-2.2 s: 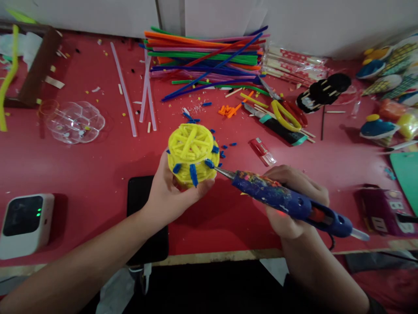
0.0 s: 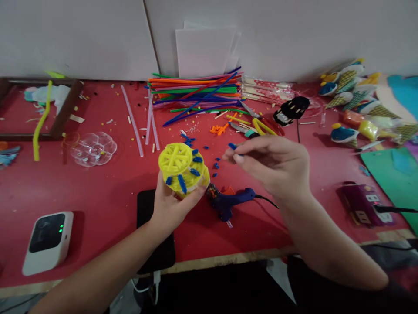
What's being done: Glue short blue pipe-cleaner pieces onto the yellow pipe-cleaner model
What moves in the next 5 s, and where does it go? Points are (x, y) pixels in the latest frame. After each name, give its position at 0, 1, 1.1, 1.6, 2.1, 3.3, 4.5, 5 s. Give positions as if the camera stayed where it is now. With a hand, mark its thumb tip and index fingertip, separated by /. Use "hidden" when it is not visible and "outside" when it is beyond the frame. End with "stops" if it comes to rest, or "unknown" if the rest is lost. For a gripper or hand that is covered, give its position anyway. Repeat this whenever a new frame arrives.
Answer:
yellow pipe-cleaner model: (182, 169) (195, 172) stops
short blue pipe-cleaner piece: (233, 147) (218, 175) (217, 175) (214, 178) (214, 179) (217, 176) (212, 179) (212, 178)
left hand: (206, 186)/(186, 170) (216, 193)/(191, 167) (215, 192)/(191, 167) (217, 193)/(193, 166) stops
right hand: (233, 160)/(235, 156) (223, 185)/(219, 179) (224, 185)/(219, 180) (223, 185)/(216, 183) (222, 186)/(216, 182) (225, 184)/(220, 178) (223, 185)/(213, 183) (223, 184)/(213, 183)

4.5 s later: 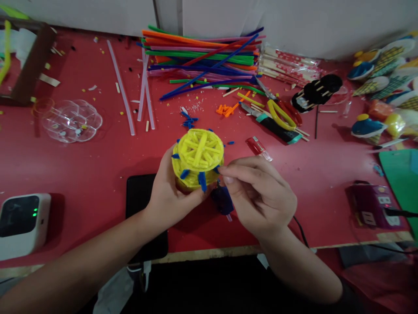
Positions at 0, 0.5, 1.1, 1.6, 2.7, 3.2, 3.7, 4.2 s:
yellow pipe-cleaner model: (198, 158) (198, 158) (197, 157) (202, 163) (187, 147) (179, 145) (182, 149) (194, 152)
blue hot glue gun: (223, 199) (223, 199) (223, 199) (223, 199) (223, 199) (287, 198) (278, 195) (274, 195)
short blue pipe-cleaner piece: (217, 170) (217, 169) (219, 170) hidden (192, 159) (179, 157) (187, 173) (196, 176)
left hand: (216, 185)/(192, 150) (218, 185)/(193, 149) (215, 185)/(196, 151) (216, 191)/(191, 145) (201, 173)/(186, 151) (201, 174)/(182, 148) (206, 177)/(171, 141) (212, 180)/(183, 140)
right hand: (227, 177)/(217, 175) (228, 176)/(216, 174) (231, 178)/(225, 170) (225, 179)/(226, 179) (249, 201)/(235, 182) (261, 194)/(266, 175) (241, 195)/(243, 189) (252, 200)/(248, 190)

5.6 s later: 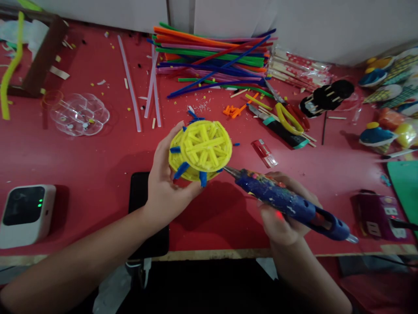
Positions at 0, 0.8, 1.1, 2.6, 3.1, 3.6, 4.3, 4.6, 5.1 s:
yellow pipe-cleaner model: hidden (198, 149) (198, 148) (152, 125) (155, 127) (166, 135) (179, 146) (182, 147) (184, 145)
blue hot glue gun: (287, 202) (290, 203) (289, 203) (236, 202) stops
short blue pipe-cleaner piece: hidden (201, 177) (200, 176) (141, 138) (145, 139) (164, 151) (187, 164) (193, 164) (194, 163)
short blue pipe-cleaner piece: hidden hidden hidden hidden hidden hidden (227, 144) (218, 140) (213, 143)
right hand: (259, 205)/(258, 198) (261, 205)/(260, 199) (261, 204)/(261, 201) (252, 208)/(238, 189) (218, 134)/(217, 137) (195, 128)/(196, 132) (233, 145)/(228, 152) (228, 145)/(216, 142) (223, 148)/(213, 147)

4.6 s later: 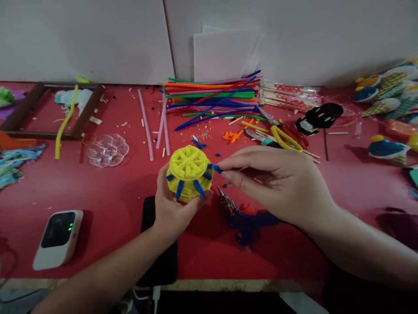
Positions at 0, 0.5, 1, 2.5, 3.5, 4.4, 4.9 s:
short blue pipe-cleaner piece: (217, 169) (214, 171) (211, 175) (207, 174) (206, 182) stops
right hand: (226, 172)/(215, 171) (222, 175)/(214, 174) (222, 176)/(213, 179) (218, 177)/(209, 181) (218, 188)/(210, 194) (222, 187)/(214, 195) (223, 188)/(211, 198)

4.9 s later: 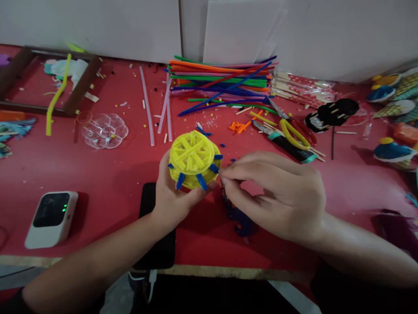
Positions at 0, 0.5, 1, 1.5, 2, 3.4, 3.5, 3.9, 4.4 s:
yellow pipe-cleaner model: (194, 159) (189, 157) (163, 140) (165, 140) (168, 141) (178, 150) (182, 153) (188, 178) (185, 170)
short blue pipe-cleaner piece: (202, 182) (194, 180) (143, 152) (144, 147) (146, 146) (160, 155) (163, 157) hidden hidden
short blue pipe-cleaner piece: (215, 169) (209, 168) (157, 144) (156, 141) (160, 142) (170, 152) (173, 155) hidden hidden
cluster of short blue pipe-cleaner pieces: (203, 132) (203, 132) (203, 132) (201, 132) (203, 157) (213, 165) stops
left hand: (215, 187)/(186, 151) (211, 182)/(183, 151) (174, 158)/(164, 153) (171, 154)/(164, 150) (171, 155)/(167, 155) (168, 164)/(172, 145) (170, 166)/(174, 145) (170, 164)/(193, 159) unknown
right hand: (231, 177)/(217, 186) (220, 189)/(216, 169) (237, 141)/(230, 137) (198, 144)/(199, 132) (208, 159)/(200, 161) (253, 160)/(258, 146) (255, 161)/(261, 148) (261, 176)/(270, 157) (271, 165)/(266, 156)

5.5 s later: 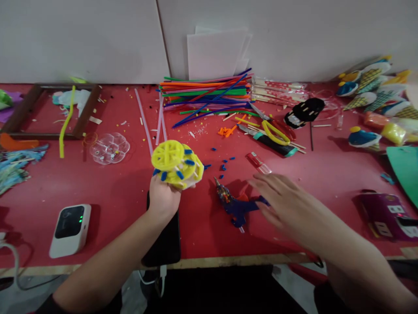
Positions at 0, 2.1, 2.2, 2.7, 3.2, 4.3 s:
yellow pipe-cleaner model: (177, 165) (185, 159) (188, 160) (192, 160) stops
blue hot glue gun: (236, 208) hidden (261, 202) (259, 198) (259, 200) (261, 200)
left hand: (171, 164)/(172, 159) (205, 176)/(185, 158) (205, 176)/(185, 159) (211, 185)/(177, 159) (212, 187)/(176, 159) (209, 188)/(173, 159)

